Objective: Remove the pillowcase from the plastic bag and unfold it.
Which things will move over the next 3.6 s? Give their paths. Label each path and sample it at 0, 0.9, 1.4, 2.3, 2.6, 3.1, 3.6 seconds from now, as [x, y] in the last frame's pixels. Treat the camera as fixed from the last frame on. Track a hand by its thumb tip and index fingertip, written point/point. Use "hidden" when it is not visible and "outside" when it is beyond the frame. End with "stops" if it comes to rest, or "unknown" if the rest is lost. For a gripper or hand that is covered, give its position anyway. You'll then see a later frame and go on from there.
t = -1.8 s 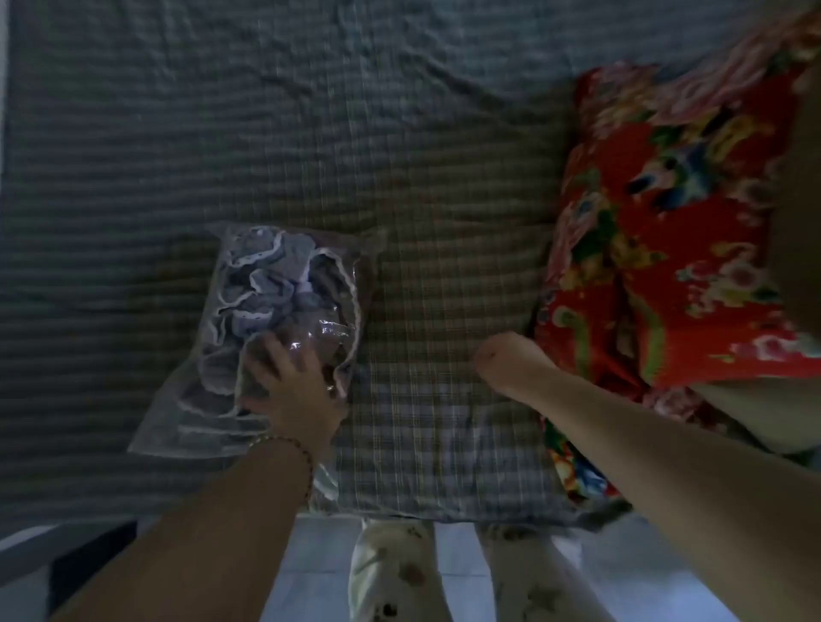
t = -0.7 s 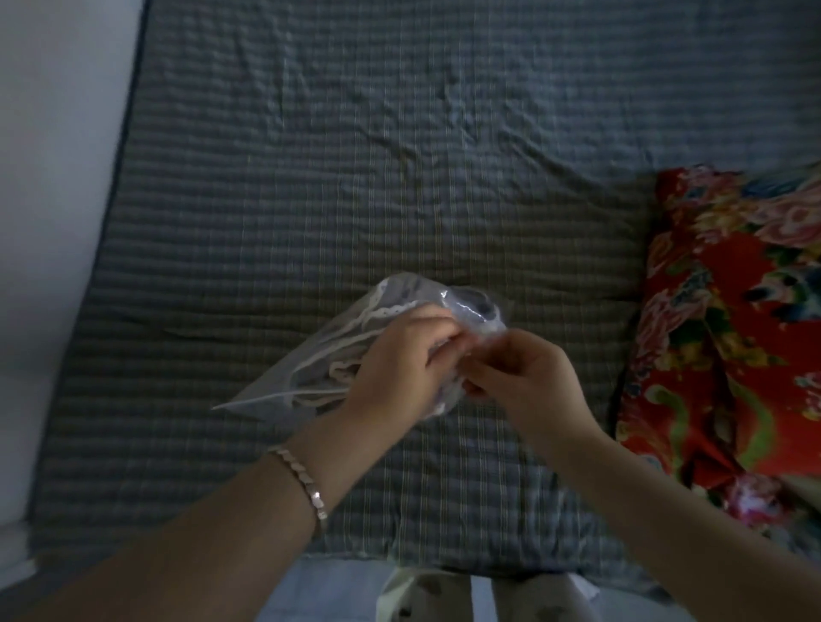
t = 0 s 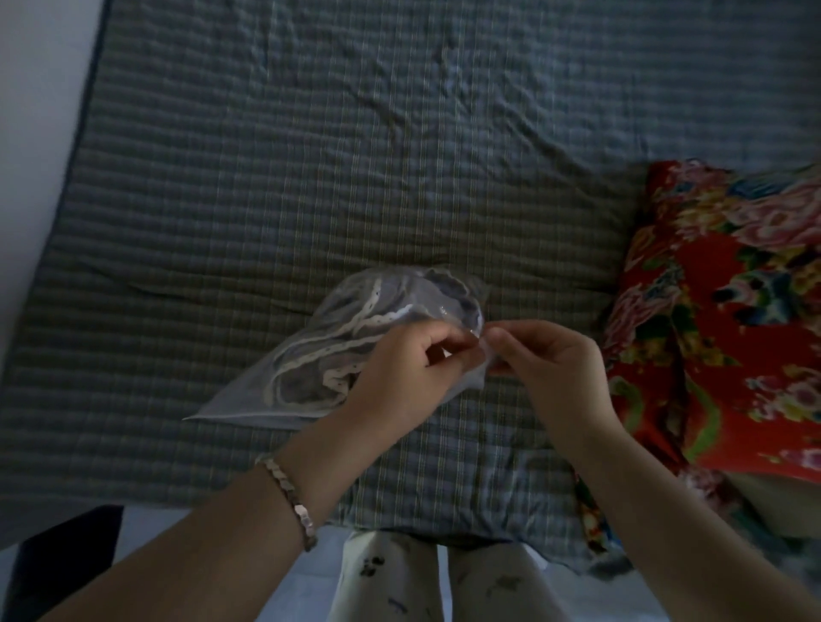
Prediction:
clear plastic bag of linens: [366, 340] [413, 364] [449, 383] [461, 362] [456, 358] [343, 243] [322, 276]
brown plaid pillowcase with white trim: hidden [416, 390] [463, 456] [496, 420] [461, 435] [423, 289] [316, 351]
left hand: [491, 349]/[488, 349] [254, 431]/[254, 418] [404, 397]/[402, 409] [443, 337]/[449, 369] [401, 314]/[413, 331] [188, 27]/[207, 30] [245, 392]/[244, 396]
right hand: [490, 334]/[481, 331] [564, 384]/[549, 405] [564, 388]/[605, 392] [475, 441]/[458, 390] [481, 422]/[467, 412] [554, 249]/[521, 228] [328, 405]/[320, 416]

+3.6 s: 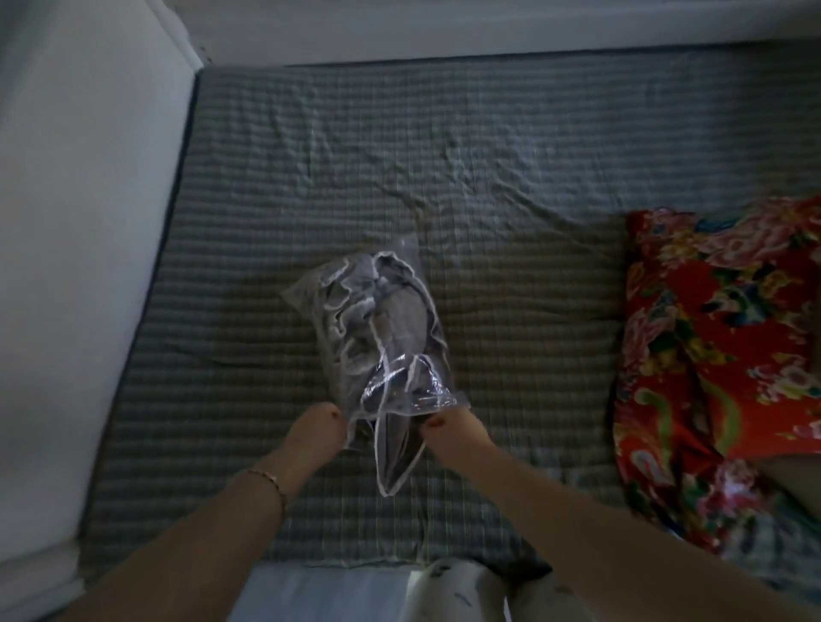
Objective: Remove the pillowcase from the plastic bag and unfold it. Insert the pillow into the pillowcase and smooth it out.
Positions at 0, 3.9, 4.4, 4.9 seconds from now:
clear plastic bag of linens: [378, 331] [312, 309] stops
brown plaid pillowcase with white trim: [400, 385] hidden hidden [555, 379]

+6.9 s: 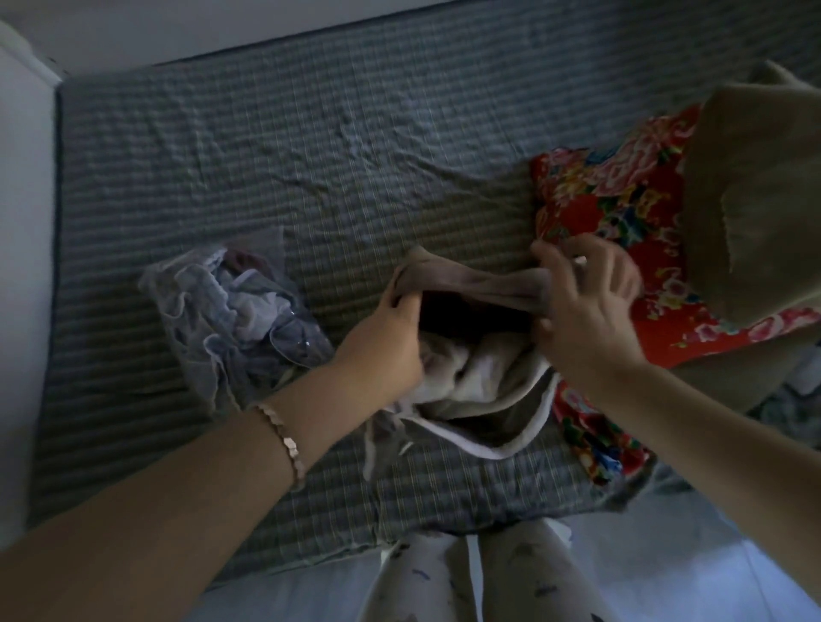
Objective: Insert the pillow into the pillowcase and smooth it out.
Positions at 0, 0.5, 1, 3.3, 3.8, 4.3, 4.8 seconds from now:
brown plaid pillowcase with white trim: [468, 359] [372, 343] [568, 304] [376, 345] [408, 351] stops
tan pillow: [757, 205] [757, 205] [757, 205] [499, 319] [474, 340] [496, 310] [485, 367]
left hand: [418, 342]/[414, 285] [342, 275]/[325, 223] [594, 240]/[569, 237] [378, 292]/[382, 306] [475, 367]/[435, 365] [431, 272]/[431, 271] [409, 345]/[409, 363]
right hand: [540, 307]/[531, 251] [418, 404]/[415, 394] [779, 268]/[772, 186] [541, 353]/[545, 340] [500, 350]/[548, 332] [523, 250]/[535, 263] [529, 344]/[542, 334]

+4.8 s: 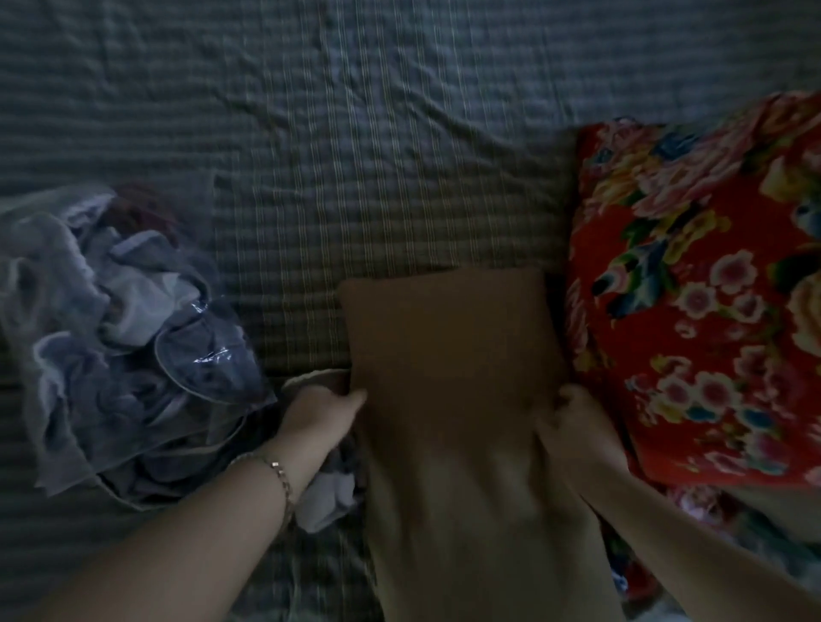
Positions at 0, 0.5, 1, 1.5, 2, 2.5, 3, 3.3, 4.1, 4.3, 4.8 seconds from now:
brown plaid pillowcase with white trim: [321, 475] [321, 475] [321, 475] [344, 403] [272, 379] [423, 295] [403, 323] [436, 328] [417, 351] [472, 335] [676, 436]
tan pillow: [468, 442] [461, 435] [463, 424] [516, 450] [490, 496] [475, 454] [480, 476] [473, 487] [489, 508] [521, 542] outside
left hand: [364, 384]/[359, 412] [387, 359]/[386, 375] [435, 371]/[427, 392] [288, 321]/[281, 346] [314, 220]/[259, 286] [325, 365]/[334, 327] [340, 427]/[326, 421] [371, 398]/[357, 377] [370, 458]/[359, 448] [449, 418]/[452, 336] [776, 578]/[784, 565]
right hand: [536, 408]/[556, 392] [514, 354]/[532, 373] [411, 387]/[490, 362] [517, 403]/[561, 353] [504, 512]/[534, 381] [471, 415]/[489, 339] [465, 365]/[473, 361] [480, 396]/[478, 397] [469, 427]/[495, 408] [483, 469]/[506, 446] [673, 456]/[732, 289]

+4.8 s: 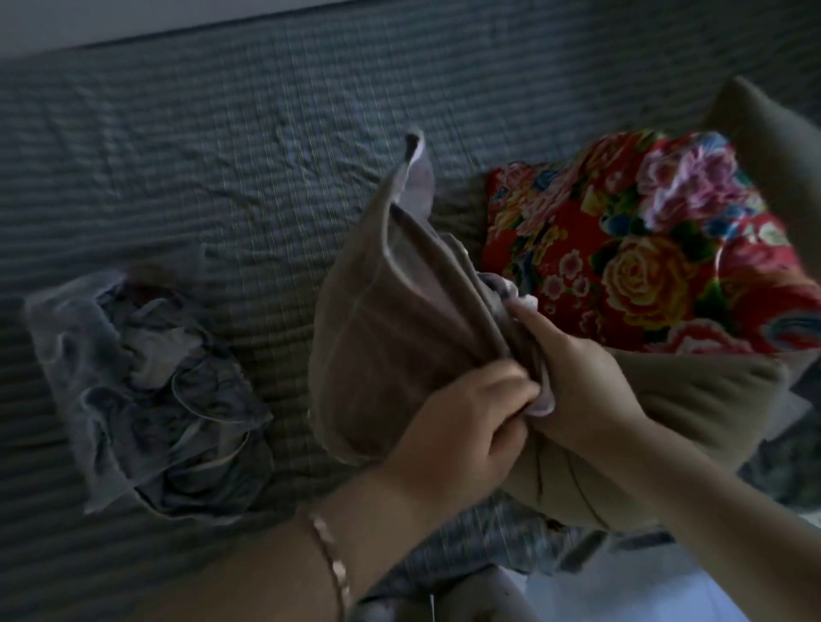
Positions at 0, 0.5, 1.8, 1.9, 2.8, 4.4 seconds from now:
brown plaid pillowcase with white trim: [404, 327] [440, 303] [379, 352] [379, 349] [389, 376] [379, 355]
tan pillow: [629, 436] [512, 490] [406, 489] [406, 482] [420, 503] [415, 504]
left hand: [521, 411]/[533, 408] [387, 401]/[337, 357] [341, 366]/[337, 375] [357, 385]/[356, 388] [387, 402]/[365, 423] [383, 485]/[366, 446]
right hand: [495, 372]/[506, 274] [496, 378]/[516, 345] [419, 412]/[428, 356] [419, 399]/[418, 360] [473, 414]/[473, 424] [423, 430]/[423, 413]

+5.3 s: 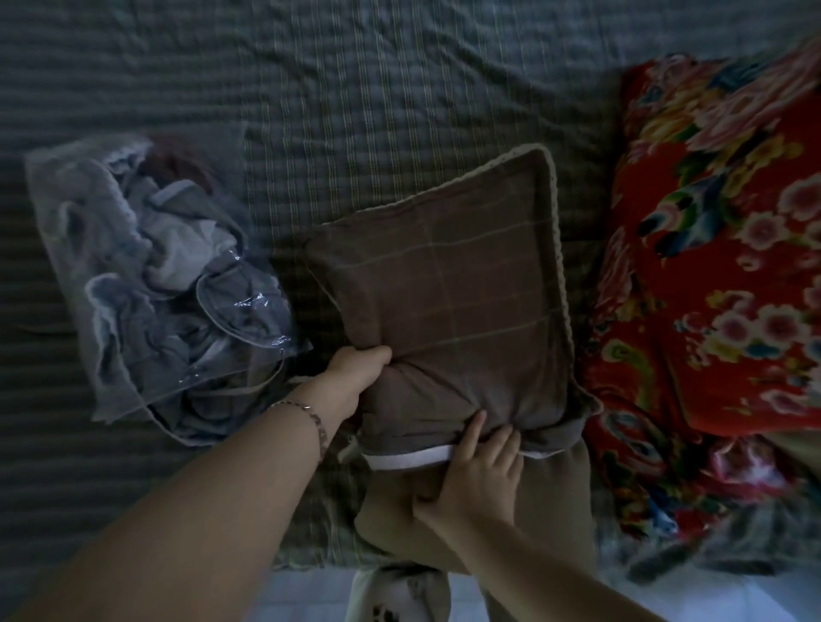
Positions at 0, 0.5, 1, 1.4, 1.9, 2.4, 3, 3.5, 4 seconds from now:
brown plaid pillowcase with white trim: [449, 314] [280, 261] [479, 276] [466, 277] [470, 287] [472, 293] [468, 347] [401, 186] [462, 245]
tan pillow: [475, 513] outside [445, 476] [445, 476] [445, 476] [445, 476] [441, 538] [109, 391] [480, 431]
left hand: [390, 351]/[382, 355] [520, 268]/[485, 306] [441, 326]/[447, 303] [406, 268]/[397, 273] [397, 307]/[398, 315] [406, 424]/[391, 426] [403, 346]/[375, 355] [560, 280]/[520, 286] [504, 404]/[513, 410]

